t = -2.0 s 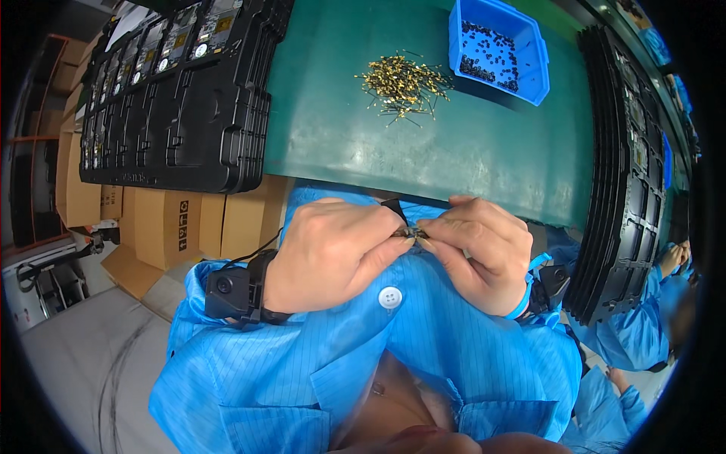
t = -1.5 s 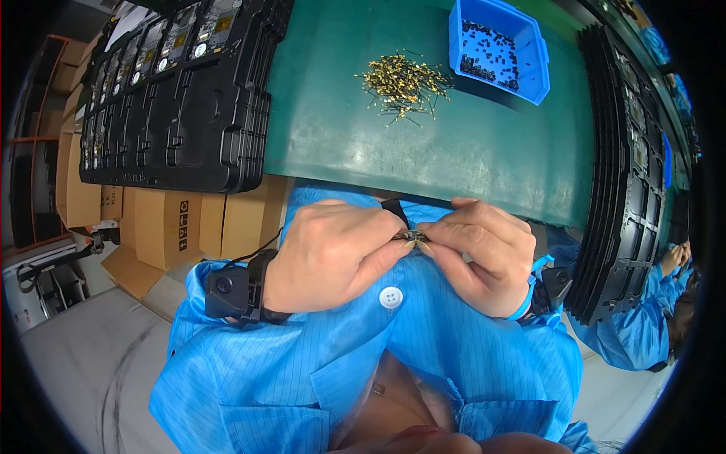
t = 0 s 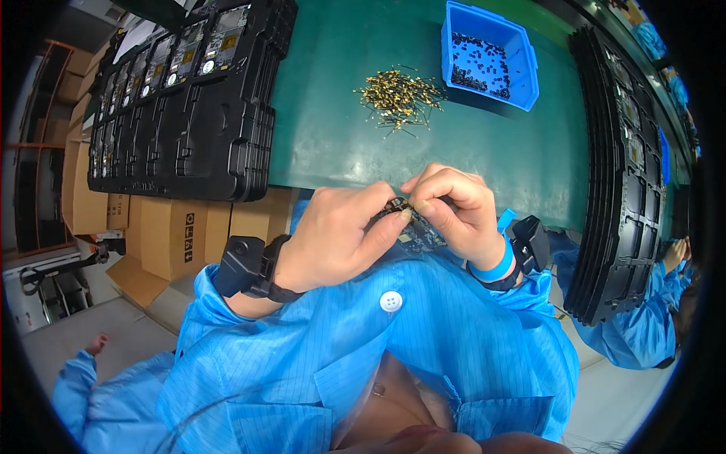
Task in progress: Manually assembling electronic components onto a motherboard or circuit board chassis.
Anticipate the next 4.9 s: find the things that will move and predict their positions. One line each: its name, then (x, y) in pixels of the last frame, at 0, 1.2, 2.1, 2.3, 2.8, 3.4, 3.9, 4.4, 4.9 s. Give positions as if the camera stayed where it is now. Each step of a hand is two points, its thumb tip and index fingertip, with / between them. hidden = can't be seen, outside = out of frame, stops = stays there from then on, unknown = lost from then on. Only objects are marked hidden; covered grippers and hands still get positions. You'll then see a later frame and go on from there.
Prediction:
black circuit board with metal shield: (408, 225) (342, 214) (345, 213) (345, 215) (362, 212) (482, 154) (614, 213) stops
black circuit board with metal shield: (109, 149) (109, 149) (109, 149) (109, 149) (109, 149) (109, 149) (109, 149) (109, 149) (297, 115)
left hand: (404, 220)/(383, 217) (374, 174)/(405, 197) (369, 180)/(396, 206) (359, 177)/(392, 203) (358, 176)/(400, 175) (392, 266)/(392, 265) (440, 349)/(446, 345) (283, 122)/(271, 118) (292, 113)/(275, 113)
right hand: (412, 205)/(412, 204) (433, 170)/(430, 135) (409, 215)/(394, 172) (445, 190)/(422, 153) (381, 258)/(380, 266) (485, 174)/(486, 174) (483, 349)/(488, 315) (504, 321)/(512, 311) (511, 314)/(518, 304)

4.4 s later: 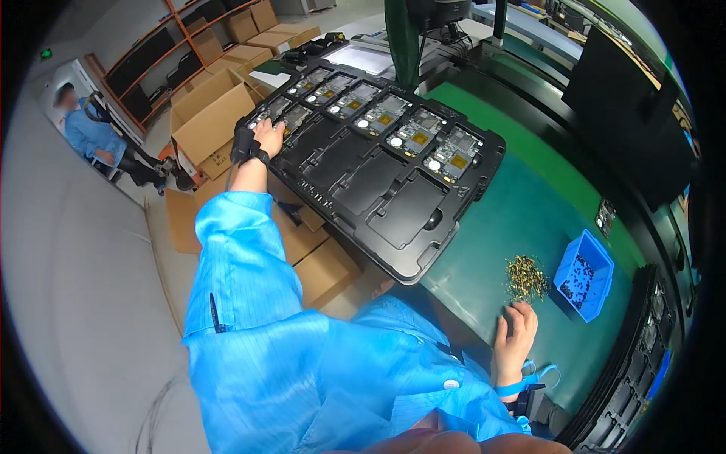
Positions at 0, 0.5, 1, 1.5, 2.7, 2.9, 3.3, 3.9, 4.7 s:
black circuit board with metal shield: (292, 120) (294, 116) (288, 83) (373, 205) (436, 226) (436, 224) (451, 229) (461, 252) (461, 272)
short black cable with gold connectors: hidden hidden hidden hidden hidden (489, 196) (492, 209) (478, 248) (482, 251)
left hand: (280, 123)/(269, 120) (290, 115)/(272, 114) (296, 98)/(279, 93) (362, 210)/(371, 173) (434, 225)/(433, 200) (438, 223)/(435, 198) (441, 220)/(442, 185) (467, 248)/(468, 244) (473, 250)/(473, 252)
right hand: (504, 322)/(512, 312) (511, 314)/(517, 304) (512, 303)/(519, 292) (483, 211)/(491, 191) (486, 205)/(492, 199) (490, 200)/(495, 194) (493, 212)/(497, 207) (480, 256)/(489, 249) (482, 253)/(488, 247)

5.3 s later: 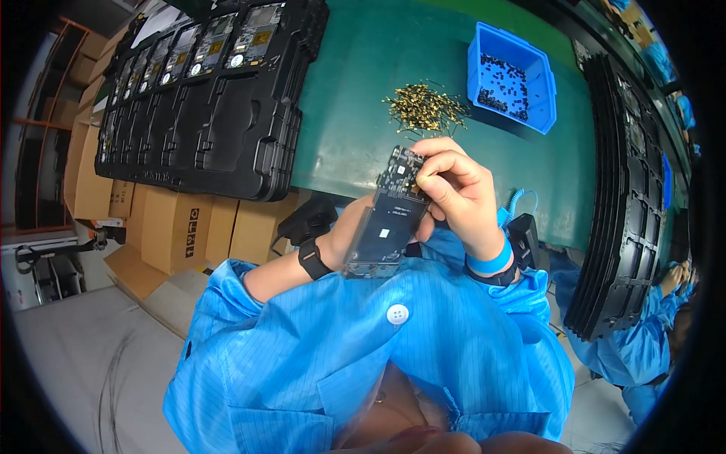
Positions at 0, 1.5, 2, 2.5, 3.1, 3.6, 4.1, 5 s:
black circuit board with metal shield: (388, 213) (481, 168) (502, 200) (470, 200) (393, 210) (396, 215) (397, 197) (410, 207)
short black cable with gold connectors: (419, 185) (503, 115) (527, 143) (507, 158) (442, 165) (446, 173) (426, 212) (421, 183)
left hand: (387, 167)/(439, 205) (398, 178)/(401, 163) (438, 148)/(434, 140) (460, 164)/(471, 168) (402, 193)/(401, 163) (416, 193)/(410, 185) (406, 165)/(399, 152) (411, 231)/(416, 226)
right hand: (425, 179)/(421, 178) (510, 120)/(494, 104) (532, 147)/(518, 133) (514, 162)/(507, 148) (447, 169)/(445, 165) (442, 179)/(443, 176) (430, 214)/(427, 210) (431, 182)/(417, 179)

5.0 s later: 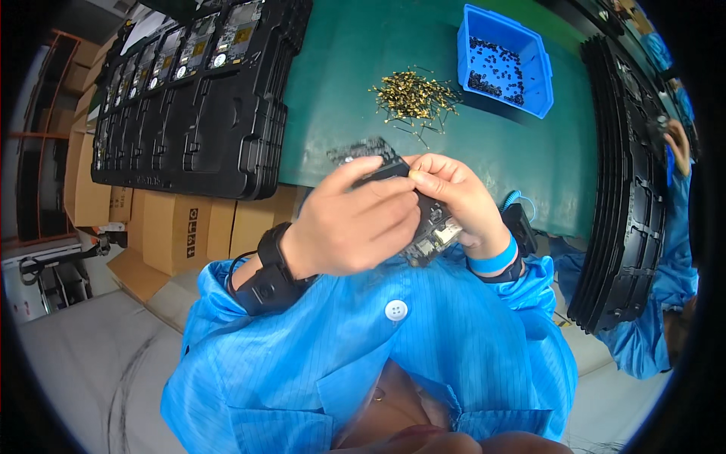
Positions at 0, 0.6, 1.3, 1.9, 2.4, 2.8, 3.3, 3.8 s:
black circuit board with metal shield: (399, 200) (395, 209) (350, 150) (392, 207) (389, 219) (392, 227) (394, 225) (400, 218)
short black cable with gold connectors: (411, 174) (441, 165) (409, 228) (418, 237) (432, 181) (426, 193) (429, 199) (431, 204)
left hand: (400, 225)/(405, 220) (403, 183)/(397, 161) (307, 122)/(311, 103) (402, 250)/(421, 167) (410, 190)/(410, 178) (410, 216)/(414, 196) stops
right hand: (420, 172)/(407, 170) (444, 170)/(443, 168) (413, 225)/(415, 223) (429, 226)/(430, 221) (438, 185)/(436, 183) (431, 198)/(431, 196) (429, 204)/(432, 197) (429, 207)/(435, 201)

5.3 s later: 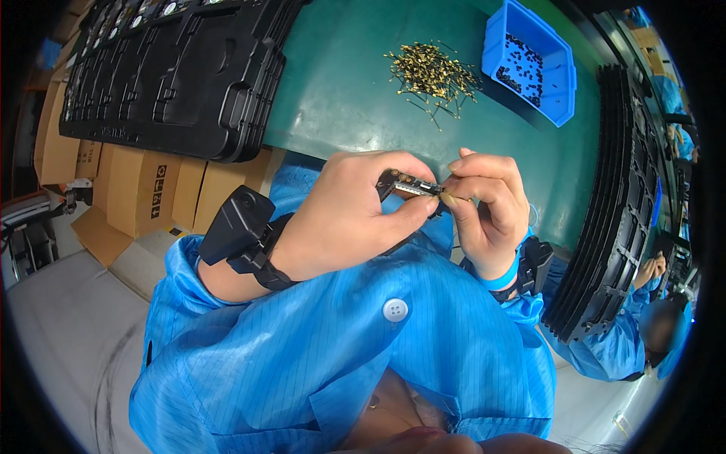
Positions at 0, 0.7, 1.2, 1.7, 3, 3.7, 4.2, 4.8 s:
short black cable with gold connectors: (444, 192) (450, 206) (454, 208) (453, 206) (454, 207) (453, 204) stops
left hand: (424, 204)/(426, 183) (425, 217)/(426, 197) (427, 221)/(431, 200) (425, 220)/(427, 198) stops
right hand: (439, 194)/(449, 189) (443, 214)/(450, 200) (445, 217)/(451, 207) (445, 215)/(451, 205) (447, 217)/(451, 204) (446, 215)/(451, 201) (449, 207)/(451, 197) (455, 208)/(456, 200)

